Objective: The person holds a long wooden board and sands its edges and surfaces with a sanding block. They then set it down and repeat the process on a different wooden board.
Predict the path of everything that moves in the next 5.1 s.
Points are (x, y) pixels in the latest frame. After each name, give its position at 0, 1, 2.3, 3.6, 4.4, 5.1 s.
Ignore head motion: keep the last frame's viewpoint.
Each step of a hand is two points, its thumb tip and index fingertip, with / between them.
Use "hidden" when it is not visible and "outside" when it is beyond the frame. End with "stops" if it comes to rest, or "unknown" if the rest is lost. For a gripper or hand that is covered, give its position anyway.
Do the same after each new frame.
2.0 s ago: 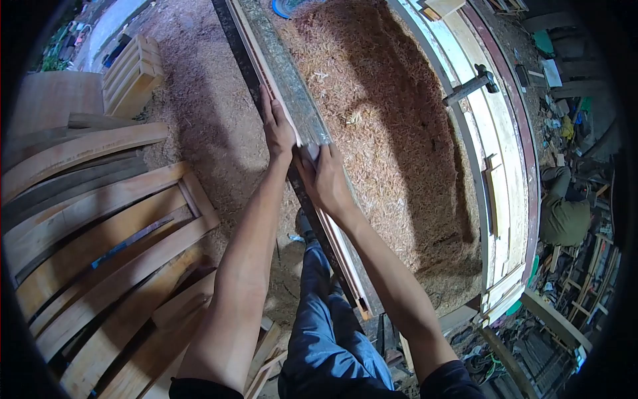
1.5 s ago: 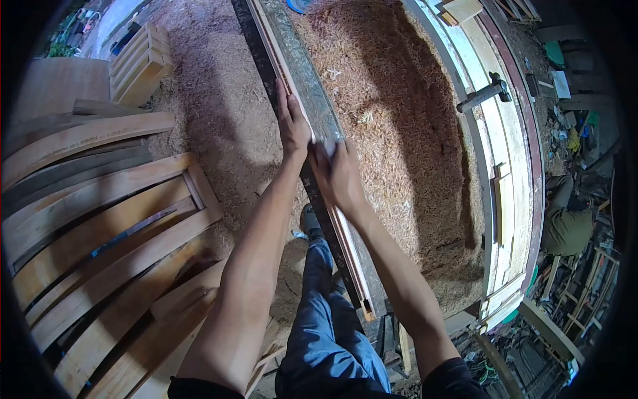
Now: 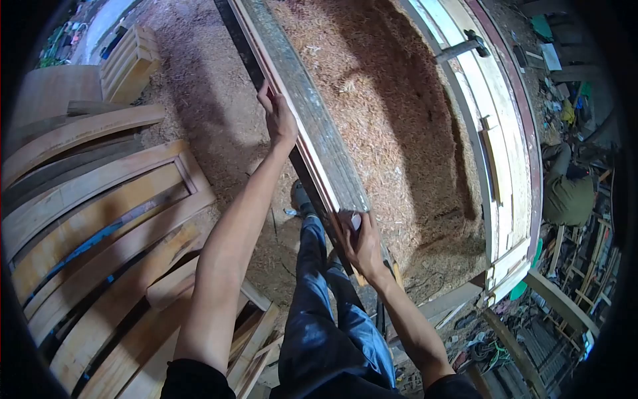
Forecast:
sanding block: (352, 219) (293, 87) (294, 94) (261, 28) (284, 70) (262, 33)
long grooved wooden board: (294, 125) (260, 55) (261, 53) (248, 27) stops
left hand: (277, 88)/(267, 82) (241, 14)/(235, 9) (241, 14)/(234, 9) outside stops
right hand: (347, 228)/(352, 214) (292, 95)/(295, 80) (287, 101)/(289, 85) (259, 36)/(266, 28) (277, 77)/(284, 61) (259, 37)/(264, 29)

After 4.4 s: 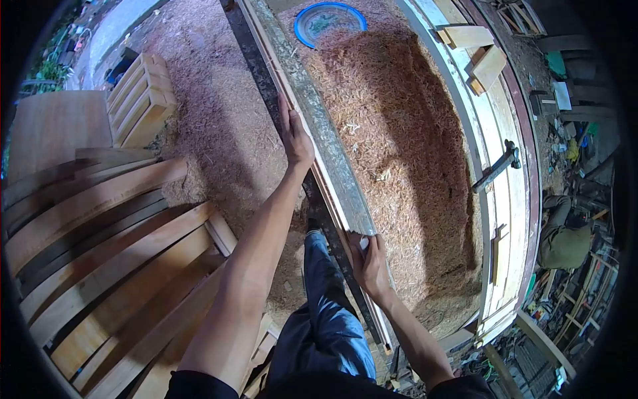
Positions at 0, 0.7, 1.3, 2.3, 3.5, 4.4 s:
sanding block: (362, 241) (340, 192) (332, 169) (349, 204) (349, 205) (299, 88)
long grooved wooden board: (316, 170) (317, 166) (304, 145) hidden (305, 142) (289, 103)
left hand: (292, 111)/(280, 94) (291, 109)/(281, 95) (279, 79)/(269, 67) unknown
right hand: (356, 248)/(362, 231) (337, 198)/(342, 186) (328, 178)/(336, 167) (339, 206)/(345, 190) (344, 211)/(350, 200) (299, 99)/(303, 93)

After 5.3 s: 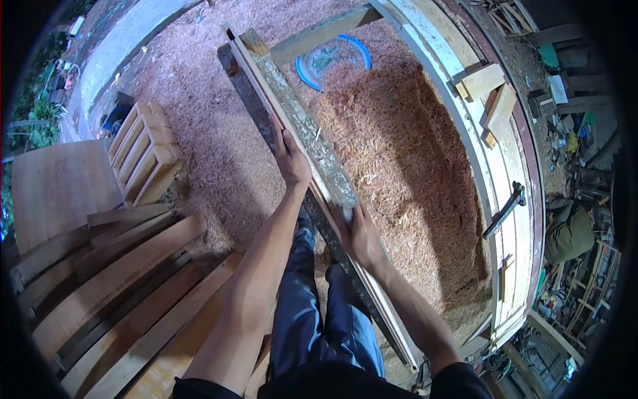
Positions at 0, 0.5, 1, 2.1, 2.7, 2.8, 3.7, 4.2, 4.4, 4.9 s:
sanding block: (346, 212) (349, 219) (359, 238) (346, 210) (325, 176) (318, 158) (324, 168) (330, 180) (289, 110) (308, 137)
long grooved wooden board: (319, 195) (324, 198) (326, 202) (323, 196) (310, 172) (306, 167) (296, 149) (298, 154) (302, 162) (285, 135)
left hand: (286, 129)/(272, 115) (286, 129)/(271, 116) (286, 132)/(272, 117) (287, 132)/(272, 116) (278, 120)/(269, 114) (264, 94)/(254, 89) (258, 83)/(249, 72) (259, 87)/(251, 75) (261, 88)/(252, 76) (247, 65)/(238, 56)
right hand: (340, 218)/(344, 205) (346, 226)/(348, 217) (357, 244)/(358, 227) (342, 218)/(343, 206) (324, 181)/(328, 174) (319, 172)/(324, 163) (320, 177)/(322, 162) (326, 186)/(330, 172) (287, 122)/(298, 118) (300, 146)/(305, 135)

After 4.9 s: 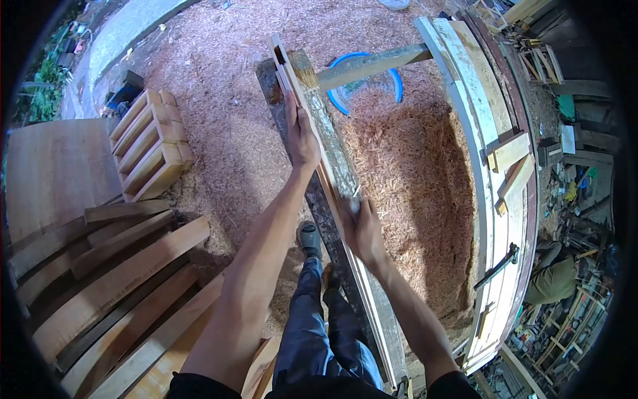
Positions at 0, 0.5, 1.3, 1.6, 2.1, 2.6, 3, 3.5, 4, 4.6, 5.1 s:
sanding block: (354, 205) (358, 220) (325, 128) (350, 195) (345, 187) (339, 168) (319, 119) (309, 90) (332, 153) (358, 230) (358, 226)
long grooved wooden board: (332, 199) (330, 195) (330, 188) (325, 179) (325, 177) (317, 157) (308, 136) (314, 146) (324, 182) (337, 226) (338, 228)
left hand: (301, 109)/(289, 91) (301, 108)/(289, 90) (290, 91)/(284, 78) (292, 94)/(282, 80) (291, 92)/(282, 78) (281, 72)/(272, 65) (280, 73)/(275, 63) (280, 74)/(273, 64) (281, 71)/(275, 63) (315, 160)/(306, 149) (317, 160)/(306, 149)
right hand: (345, 213)/(351, 201) (351, 225)/(357, 210) (319, 134)/(329, 130) (342, 201)/(353, 187) (340, 195)/(344, 185) (331, 176)/(340, 161) (316, 124)/(324, 112) (303, 98)/(319, 83) (325, 158)/(337, 149) (352, 236)/(362, 230) (357, 233)/(365, 230)

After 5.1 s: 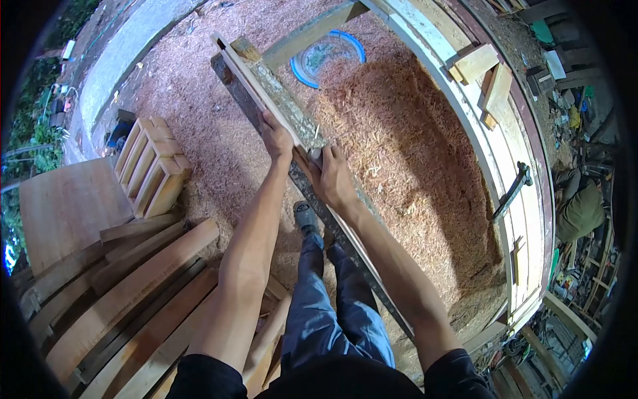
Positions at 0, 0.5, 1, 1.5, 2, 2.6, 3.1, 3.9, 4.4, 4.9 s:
sanding block: (315, 155) (342, 195) (363, 228) (386, 263) (381, 257) (391, 282) (375, 254) (334, 193) (327, 181) (308, 154)
long grooved wooden board: (308, 172) (317, 182) (326, 197) (348, 223) (350, 234) (360, 251) (340, 214) (309, 170) (299, 158) (283, 133)
left hand: (265, 109)/(260, 108) (265, 109)/(260, 107) (285, 133)/(273, 128) (339, 206)/(338, 191) (341, 208)/(340, 207) (348, 243)/(350, 223) (305, 155)/(285, 134) (271, 109)/(254, 93) (263, 96)/(247, 81) (237, 63)/(226, 50)
right hand: (315, 161)/(325, 158) (340, 201)/(346, 194) (360, 235)/(364, 226) (384, 268)/(388, 260) (378, 261)/(383, 254) (387, 289)/(397, 272) (362, 265)/(360, 246) (343, 215)/(319, 186) (333, 200)/(311, 172) (307, 172)/(295, 147)

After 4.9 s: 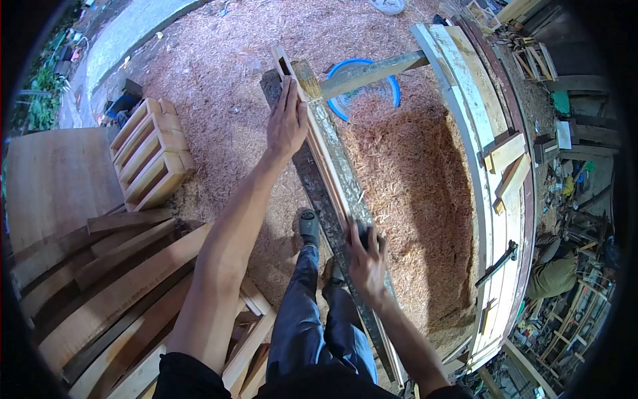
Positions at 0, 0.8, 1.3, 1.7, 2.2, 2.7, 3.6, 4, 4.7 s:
sanding block: (362, 232) (317, 105) (318, 117) (346, 195) (357, 214) (364, 238) (393, 334) (397, 358) (398, 369)
long grooved wooden board: (337, 199) (328, 188) (327, 190) (326, 175) (334, 196) (348, 220) (377, 303) (378, 308) (391, 351)
left hand: (303, 102)/(293, 80) (272, 96)/(291, 71) (273, 99)/(290, 70) (282, 98)/(289, 72) (307, 109)/(287, 68) (326, 158)/(315, 114) (360, 278)/(376, 271) (360, 277)/(376, 268) (382, 339)/(396, 341)
right hand: (355, 247)/(352, 225) (311, 124)/(307, 98) (319, 136)/(308, 106) (337, 209)/(338, 183) (346, 227)/(348, 201) (356, 257)/(361, 226) (385, 333)/(403, 330) (392, 352)/(405, 355) (395, 365)/(404, 366)

